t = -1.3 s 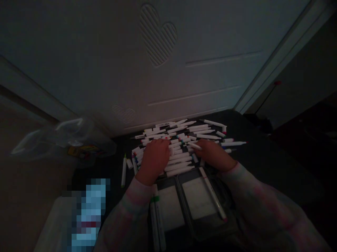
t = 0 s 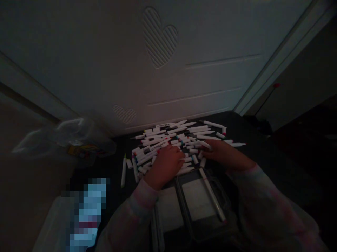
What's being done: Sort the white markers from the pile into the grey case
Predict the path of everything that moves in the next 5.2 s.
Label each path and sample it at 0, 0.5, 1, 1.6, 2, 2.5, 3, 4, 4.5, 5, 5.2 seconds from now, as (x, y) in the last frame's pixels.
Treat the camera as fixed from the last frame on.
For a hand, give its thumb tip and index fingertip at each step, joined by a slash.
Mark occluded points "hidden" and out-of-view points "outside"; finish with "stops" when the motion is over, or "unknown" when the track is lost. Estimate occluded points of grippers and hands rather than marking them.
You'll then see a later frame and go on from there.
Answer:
white marker with green tip: (206, 145) (202, 149) (203, 148) (204, 143) (202, 141) (197, 146) (204, 143) (205, 144) (203, 143) (198, 145) (197, 145)
white cap with blue end: hidden hidden (192, 153) (181, 148) (184, 151) hidden hidden hidden hidden hidden hidden
white marker cap: hidden hidden hidden hidden hidden hidden (189, 149) (188, 150) (182, 154) (145, 141) hidden
left hand: (183, 160)/(184, 159) (184, 161)/(184, 158) (197, 159)/(197, 149) (180, 143)/(183, 146) (185, 151)/(185, 150) (184, 159)/(189, 155) (189, 155)/(187, 149) (190, 156)/(188, 153) (188, 155)/(186, 150) (151, 142)/(151, 138) (132, 145)/(133, 143)
right hand: (201, 153)/(197, 150) (200, 156)/(201, 153) (193, 158)/(193, 157) (193, 147)/(193, 150) (196, 146)/(195, 148) (198, 152)/(196, 151) (191, 151)/(192, 150) (193, 150)/(193, 148) (191, 150)/(195, 149) (194, 151)/(194, 150) (195, 151)/(194, 150)

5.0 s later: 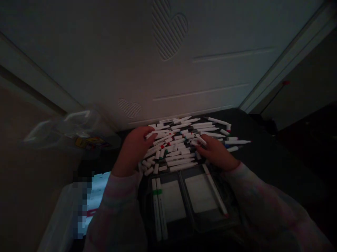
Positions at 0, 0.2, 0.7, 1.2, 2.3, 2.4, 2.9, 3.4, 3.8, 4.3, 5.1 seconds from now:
white marker cap: hidden hidden hidden hidden (157, 130) (156, 129) (153, 126) (152, 129) (151, 137) hidden hidden
left hand: (156, 136)/(155, 132) (136, 139)/(137, 138) (138, 146)/(140, 146) (144, 143)/(145, 143) (155, 133)/(157, 128) (154, 131)/(157, 121) (151, 126)/(151, 125) (154, 129)/(152, 127) (152, 139)/(156, 137) (152, 142)/(156, 139) (162, 154)/(162, 151)

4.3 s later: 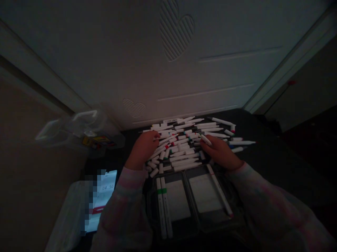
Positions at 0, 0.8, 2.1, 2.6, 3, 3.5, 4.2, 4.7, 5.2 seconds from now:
white marker with green tip: (206, 140) (207, 139) (207, 140) (206, 140) (206, 141) (206, 141) (206, 141) (206, 140) (230, 139)
left hand: (157, 141)/(160, 139) (166, 154)/(166, 150) (173, 144)/(172, 149) (168, 143)/(170, 148) (170, 147)/(166, 150) (168, 147)/(161, 164) (163, 147)/(159, 151) (160, 153)/(158, 151) (163, 154)/(160, 153)
right hand: (202, 144)/(201, 146) (203, 142)/(203, 146) (202, 143)/(202, 147) (202, 143)/(201, 146) (201, 144)/(200, 147) (201, 144)/(201, 146) (201, 144)/(201, 147) (201, 144)/(201, 146) (227, 127)/(225, 129)

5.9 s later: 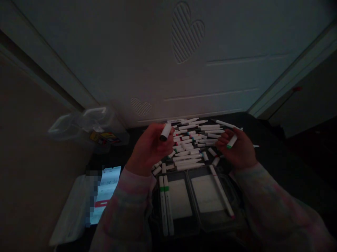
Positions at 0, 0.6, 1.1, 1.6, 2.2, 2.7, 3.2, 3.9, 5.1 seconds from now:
white marker with green tip: (233, 141) (232, 141) (233, 141) (231, 141) (237, 133) (243, 108) (238, 100) (211, 110) (205, 118)
left hand: (167, 128)/(170, 136) (172, 137)/(170, 140) (166, 149)/(166, 146) (165, 149)/(165, 147) (173, 142)/(166, 142) (173, 141)/(165, 140) (175, 141)/(166, 139) (173, 141)/(167, 138) (175, 140)/(170, 138)
right hand: (232, 127)/(229, 133) (231, 126)/(230, 133) (231, 129)/(230, 135) (231, 130)/(232, 136) (233, 121)/(230, 126) (228, 105)/(222, 109) (222, 101)/(218, 106) (200, 117)/(198, 121) (191, 128)/(190, 129)

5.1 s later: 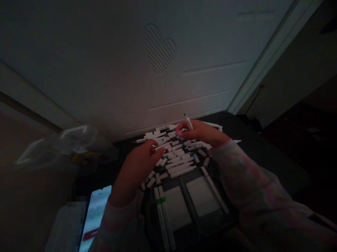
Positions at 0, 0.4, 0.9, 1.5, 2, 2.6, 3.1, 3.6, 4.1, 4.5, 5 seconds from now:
white marker with green tip: (189, 124) (202, 127) (181, 133) (180, 137) (175, 141) (194, 119) (190, 122) (191, 124) (178, 146) stops
white cap with pink end: (179, 132) (192, 142) hidden hidden hidden hidden hidden hidden hidden hidden hidden
left hand: (164, 149)/(159, 148) (165, 149)/(160, 148) (164, 149)/(159, 147) (161, 149)/(158, 148) (154, 146)/(151, 145) (153, 145)/(150, 145) (154, 146)/(151, 146) (154, 146)/(151, 146) (143, 142)/(141, 143) stops
right hand: (178, 135)/(177, 135) (191, 148)/(187, 141) (181, 139)/(179, 137) (181, 144)/(178, 142) (180, 146)/(179, 144) (187, 123)/(188, 126) (188, 127)/(188, 128) (187, 130)/(188, 130) (181, 153)/(176, 149) (180, 153)/(177, 149) (182, 153)/(181, 149)

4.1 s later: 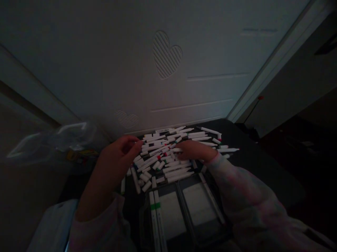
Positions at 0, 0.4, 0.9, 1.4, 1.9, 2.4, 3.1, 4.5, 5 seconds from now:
white marker with green tip: (177, 150) (177, 150) (178, 150) (179, 151) (198, 140) (194, 133) (176, 153) (177, 142) (183, 134)
right hand: (179, 157)/(175, 153) (178, 157)/(176, 154) (180, 157)/(179, 154) (180, 157)/(180, 155) (189, 161)/(184, 154) (191, 139)/(192, 137) (180, 162)/(176, 154) (176, 149)/(175, 145) (181, 140)/(179, 137)

